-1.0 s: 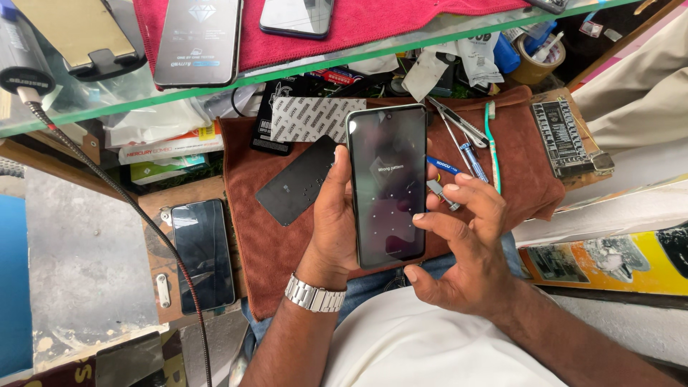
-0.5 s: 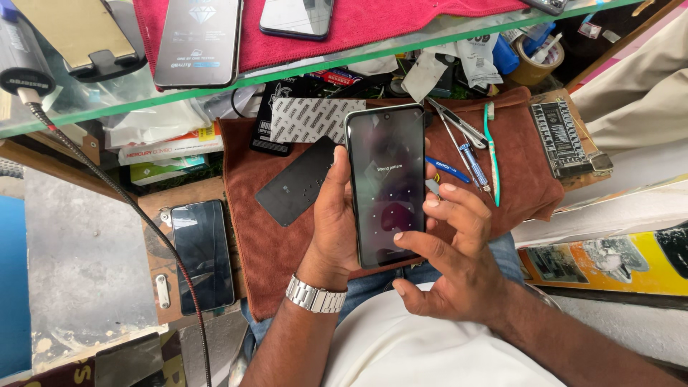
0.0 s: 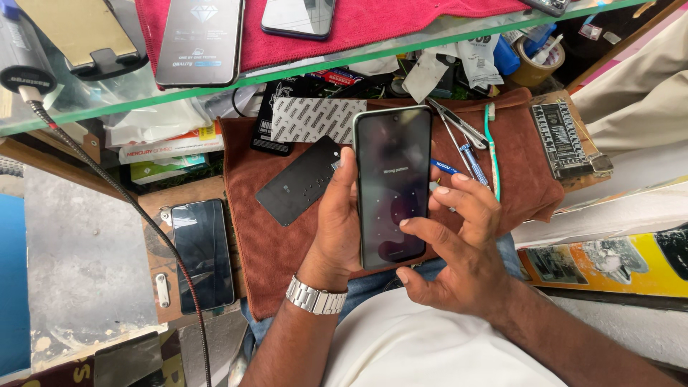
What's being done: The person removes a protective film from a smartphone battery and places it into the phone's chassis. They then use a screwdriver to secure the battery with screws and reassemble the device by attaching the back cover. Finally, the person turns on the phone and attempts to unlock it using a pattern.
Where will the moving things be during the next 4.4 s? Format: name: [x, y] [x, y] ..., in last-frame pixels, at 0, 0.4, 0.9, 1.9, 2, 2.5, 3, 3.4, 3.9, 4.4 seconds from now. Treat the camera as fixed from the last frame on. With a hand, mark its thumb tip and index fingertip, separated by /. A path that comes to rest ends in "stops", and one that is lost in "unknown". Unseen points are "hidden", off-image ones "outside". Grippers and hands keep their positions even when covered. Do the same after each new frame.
black smartphone with light green edges and lit screen: [393, 187] [396, 190] [388, 187] [411, 198] [407, 197] [393, 187] [404, 193] [394, 188] stops
left hand: [342, 151]/[417, 152] [348, 154]/[419, 160] [337, 149]/[416, 146] [366, 161]/[431, 168] [358, 159]/[429, 165] [340, 151]/[416, 151] [355, 157]/[421, 164] [341, 153]/[418, 155] [336, 151]/[413, 149] [337, 152]/[414, 143]
right hand: [395, 272]/[406, 227] [385, 284]/[393, 237] [405, 271]/[422, 226] [393, 272]/[403, 216] [398, 272]/[411, 217] [394, 280]/[403, 235] [394, 271]/[407, 218] [409, 260]/[426, 204] [391, 278]/[400, 229] [409, 256]/[428, 197]

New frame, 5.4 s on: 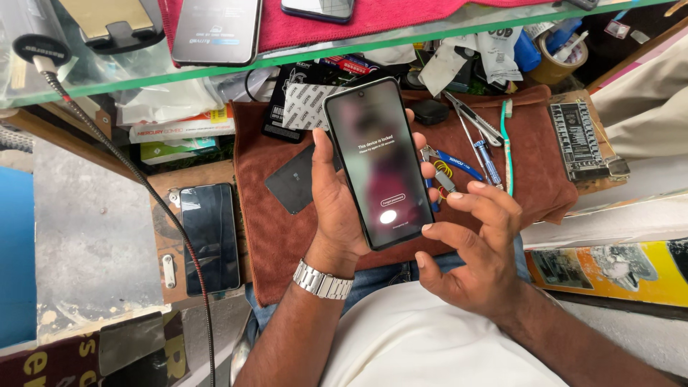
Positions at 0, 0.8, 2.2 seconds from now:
black smartphone with light green edges and lit screen: [380, 163] [405, 173] [394, 168]
left hand: [311, 130]/[407, 112] [336, 143]/[427, 130] [325, 138]/[422, 120]
right hand: [416, 254]/[430, 229] [390, 265]/[402, 205] [403, 270]/[412, 216]

